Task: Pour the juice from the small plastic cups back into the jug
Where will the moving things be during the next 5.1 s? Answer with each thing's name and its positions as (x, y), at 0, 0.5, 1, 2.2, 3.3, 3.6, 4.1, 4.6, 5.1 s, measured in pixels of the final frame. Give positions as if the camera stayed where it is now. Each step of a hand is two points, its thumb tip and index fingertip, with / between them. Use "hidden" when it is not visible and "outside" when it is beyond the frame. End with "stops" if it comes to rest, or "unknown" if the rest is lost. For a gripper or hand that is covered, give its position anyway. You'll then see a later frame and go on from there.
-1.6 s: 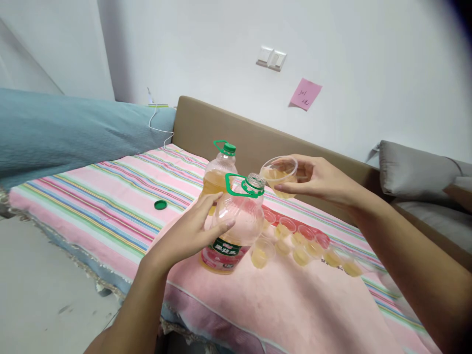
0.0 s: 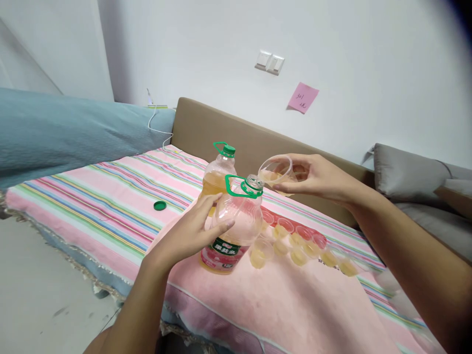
small clear plastic cup: (280, 174) (279, 173) (279, 171) (278, 170) (275, 166) (274, 165) (272, 165) (268, 164) (268, 164)
right hand: (273, 188)/(264, 169) (273, 188)/(263, 170) (274, 188)/(262, 169) (276, 186)/(260, 160) (270, 184)/(254, 157) (271, 182)/(254, 157) (273, 175)/(251, 151) (273, 168)/(242, 151) (274, 167)/(243, 150)

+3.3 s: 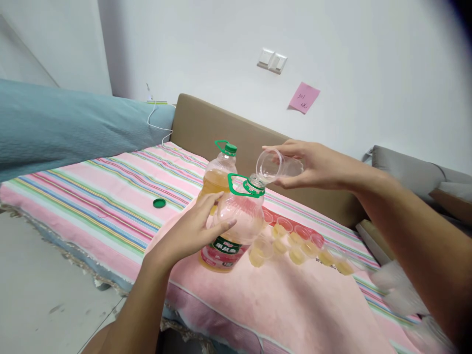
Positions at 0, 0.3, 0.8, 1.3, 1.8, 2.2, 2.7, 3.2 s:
small clear plastic cup: (278, 166) (278, 165) (275, 165) (271, 164) (272, 164) (270, 163) stops
right hand: (274, 183)/(257, 157) (274, 182)/(257, 157) (276, 175)/(254, 150) (277, 168)/(246, 150) (277, 167)/(247, 149) (276, 166)/(245, 152) (272, 172)/(241, 159) (270, 171)/(242, 154)

